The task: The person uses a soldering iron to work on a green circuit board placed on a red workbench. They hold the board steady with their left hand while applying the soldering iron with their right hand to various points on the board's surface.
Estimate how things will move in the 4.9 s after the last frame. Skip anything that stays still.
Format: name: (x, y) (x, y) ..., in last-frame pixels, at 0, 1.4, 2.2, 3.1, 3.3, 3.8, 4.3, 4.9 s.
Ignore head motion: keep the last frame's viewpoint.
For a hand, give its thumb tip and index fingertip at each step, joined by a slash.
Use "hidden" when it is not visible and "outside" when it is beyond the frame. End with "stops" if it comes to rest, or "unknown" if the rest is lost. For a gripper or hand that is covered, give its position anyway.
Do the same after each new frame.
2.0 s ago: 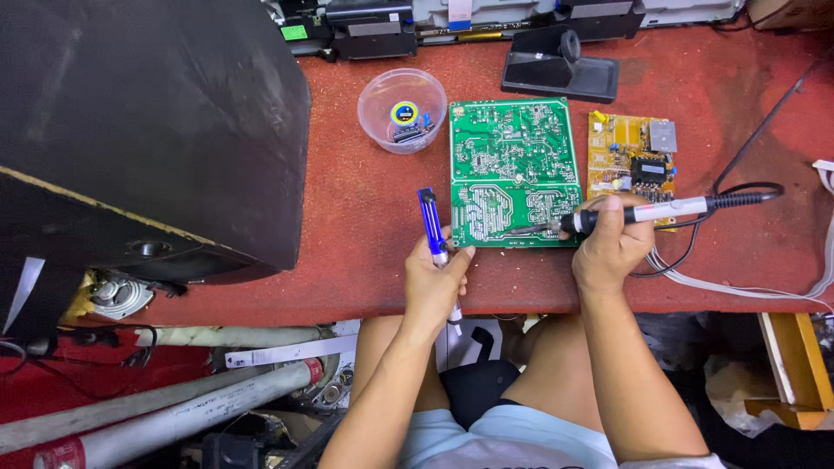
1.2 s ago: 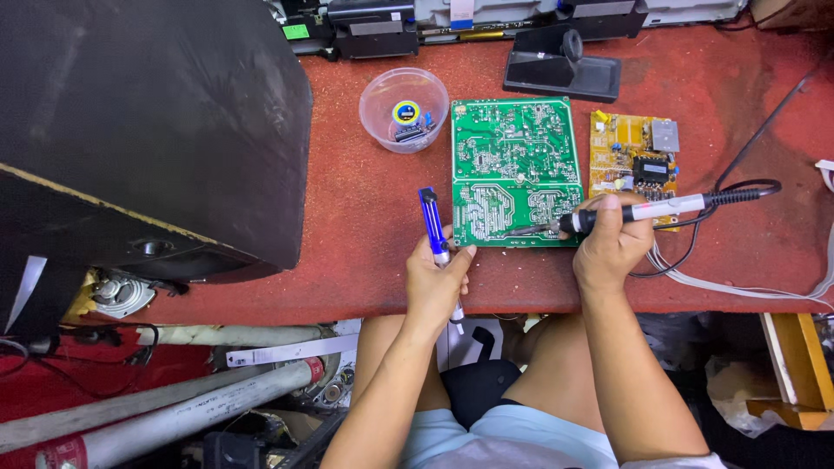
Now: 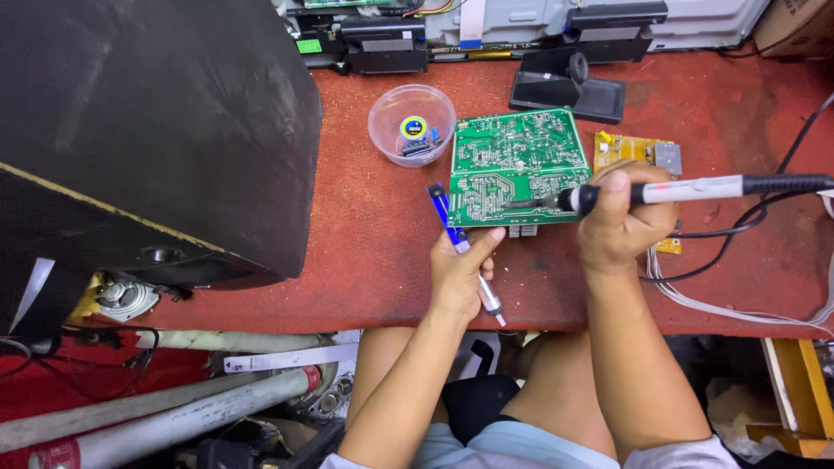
green circuit board: (519, 169) (516, 178) (503, 184) (512, 185) stops
soldering iron: (645, 193) (682, 193) (637, 196) (655, 207) (662, 207) (658, 205) (650, 197) (663, 197)
blue and silver desoldering pump: (465, 251) (468, 240) (469, 247) (477, 246) (482, 245) (472, 247) (472, 247) (478, 257)
left hand: (503, 230)/(484, 232) (506, 227)/(497, 224) (485, 245)/(473, 242) (489, 242)/(482, 243) (486, 245)/(481, 245) (481, 242)/(480, 245) (482, 243)/(479, 242) (498, 263)/(493, 256)
right hand: (622, 172)/(613, 185) (671, 172)/(659, 182) (619, 175)/(604, 188) (639, 186)/(630, 196) (645, 188)/(635, 200) (643, 183)/(627, 197) (629, 176)/(614, 188) (650, 175)/(638, 190)

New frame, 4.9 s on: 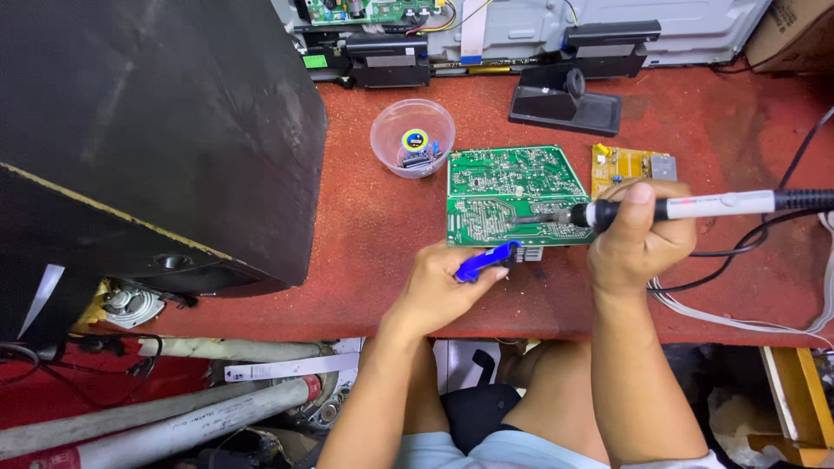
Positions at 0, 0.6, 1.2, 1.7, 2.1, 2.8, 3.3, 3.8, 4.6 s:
green circuit board: (519, 195) (517, 213) (516, 213) (517, 211) (515, 210) (528, 192) (521, 210) (514, 231) (517, 218)
soldering iron: (658, 208) (645, 252) (635, 250) (634, 249) (624, 260) (714, 155) (686, 192) (642, 274) (621, 267)
blue and silver desoldering pump: (480, 266) (470, 292) (429, 176) (442, 263) (436, 268) (431, 220) (434, 245) (440, 288) (447, 287)
left hand: (499, 272)/(494, 265) (502, 300)/(500, 298) (450, 183)/(432, 185) (466, 264)/(460, 255) (465, 269)/(457, 252) (474, 204)/(457, 201) (484, 240)/(455, 224) (479, 287)/(458, 265) (472, 278)/(462, 264)
right hand: (645, 188)/(634, 202) (645, 230)/(622, 245) (632, 232)/(615, 239) (629, 229)/(611, 243) (612, 240)/(597, 252) (733, 129)/(691, 152) (698, 170)/(663, 188) (646, 256)/(618, 261) (619, 249)/(600, 258)

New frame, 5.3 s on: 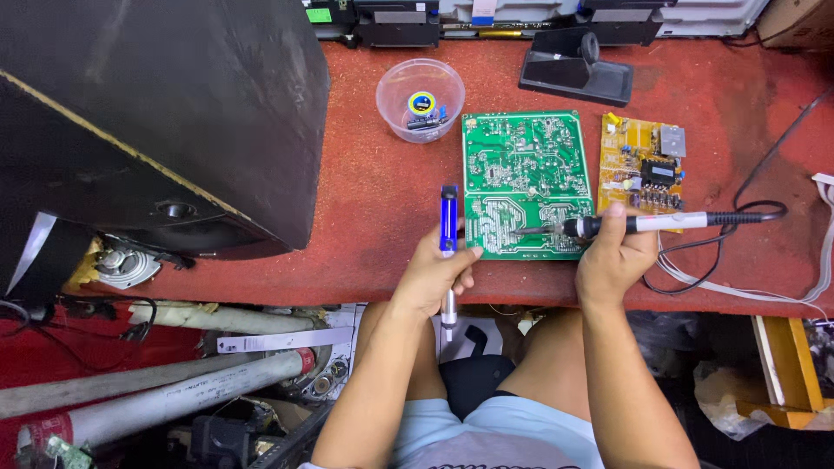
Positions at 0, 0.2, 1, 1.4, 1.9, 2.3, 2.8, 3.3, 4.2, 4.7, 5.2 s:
soldering iron: (628, 224) (632, 226) (626, 229) (628, 230) (627, 230) (626, 230) (628, 230) (628, 236) (615, 277) stops
blue and silver desoldering pump: (448, 251) (433, 245) (404, 231) stops
left hand: (480, 251)/(468, 225) (464, 237)/(455, 223) (407, 200)/(412, 204) stops
right hand: (618, 205)/(606, 220) (625, 207)/(611, 222) (618, 209)/(603, 224) (622, 211)/(606, 226) (623, 210)/(608, 225) (623, 210)/(608, 225) (623, 210)/(610, 226) (620, 217)/(607, 230) (593, 263)/(596, 262) stops

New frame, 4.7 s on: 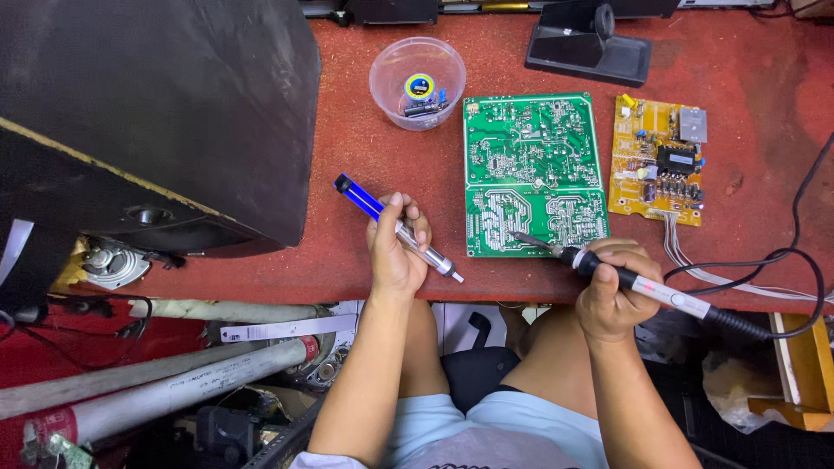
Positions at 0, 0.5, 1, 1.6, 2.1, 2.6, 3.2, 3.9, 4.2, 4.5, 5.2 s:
green circuit board: (534, 175) (534, 175) (534, 175) (534, 175) (534, 175) (534, 175) (534, 175) (534, 175) (534, 178) (540, 168) (543, 157)
soldering iron: (628, 279) (629, 278) (636, 267) (637, 211) (633, 212) (618, 238) (620, 252) (645, 236) (641, 235) (667, 222) (693, 190)
blue and silver desoldering pump: (397, 229) (398, 229) (398, 229) (397, 229) (398, 229) (398, 230) (398, 229) (421, 240) (450, 261) (460, 246) (472, 236)
left hand: (398, 197)/(404, 199) (397, 197)/(404, 201) (398, 197)/(405, 200) (397, 196)/(403, 200) (397, 198)/(404, 201) (397, 199)/(403, 202) (396, 198)/(403, 202) (448, 221)/(447, 215) (470, 259)/(473, 246) (500, 239)/(483, 229) (503, 216)/(488, 195)
right hand: (606, 263)/(607, 261) (609, 262)/(607, 261) (618, 251)/(614, 252) (619, 193)/(607, 206) (619, 190)/(603, 206) (593, 218)/(596, 227) (592, 229)/(593, 237) (637, 218)/(626, 226) (630, 217)/(620, 225) (664, 202)/(646, 215) (689, 168)/(677, 178)

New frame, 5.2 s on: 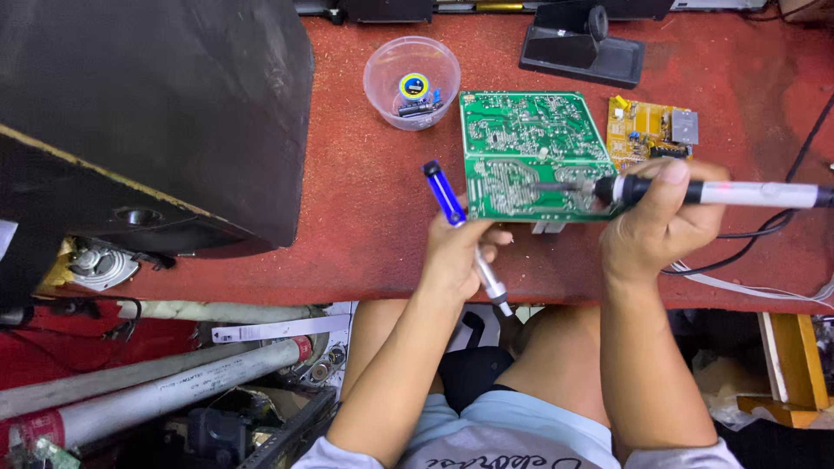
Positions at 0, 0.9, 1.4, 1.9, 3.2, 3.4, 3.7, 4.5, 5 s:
green circuit board: (537, 158) (543, 154) (537, 158) (524, 157) (531, 183) stops
soldering iron: (684, 191) (698, 176) (676, 203) (652, 219) (692, 221) stops
blue and silver desoldering pump: (467, 237) (473, 210) (463, 228) (459, 240) (478, 257) stops
left hand: (497, 217)/(482, 195) (522, 207)/(499, 193) (512, 214)/(490, 191) (495, 216)/(481, 213) (516, 254)/(500, 248) (513, 251)/(498, 255) stops
right hand: (681, 169)/(669, 179) (688, 153)/(669, 160) (665, 181)/(648, 187) (639, 195)/(627, 204) (684, 202)/(661, 212) (685, 199)/(662, 212) (687, 199)/(667, 212) (685, 201)/(666, 211) (685, 200)/(660, 213)

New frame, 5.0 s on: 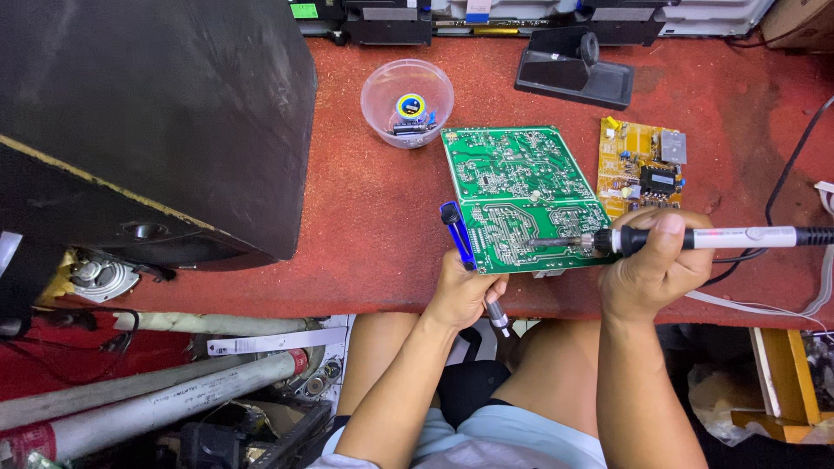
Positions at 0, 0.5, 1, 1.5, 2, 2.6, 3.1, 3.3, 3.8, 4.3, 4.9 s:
green circuit board: (526, 199) (526, 199) (526, 199) (527, 199) (525, 199) (525, 198) (531, 193) (529, 190) (519, 187) (502, 206) (510, 151)
soldering iron: (683, 238) (683, 238) (680, 235) (683, 240) (679, 235) (675, 229) (745, 198) (744, 157) (705, 137) (683, 204) (700, 36)
blue and silver desoldering pump: (473, 268) (473, 269) (472, 268) (473, 269) (472, 269) (470, 268) (476, 262) (468, 253) (455, 247) (436, 267) (403, 213)
left hand: (509, 264)/(501, 271) (508, 264)/(499, 272) (508, 264)/(502, 270) (506, 268)/(501, 272) (509, 266)/(500, 272) (509, 261)/(505, 268) (509, 238)/(508, 240) (495, 213)/(505, 210) (477, 200)/(486, 202) (460, 227)/(454, 241) (447, 186)/(404, 156)
right hand: (674, 219)/(651, 231) (675, 219)/(655, 231) (671, 214)/(648, 225) (674, 221)/(652, 232) (671, 216)/(650, 226) (667, 209)/(653, 221) (766, 185)/(730, 188) (744, 131)/(721, 143) (707, 113)/(679, 119) (682, 185)/(661, 180) (695, 3)/(681, 26)

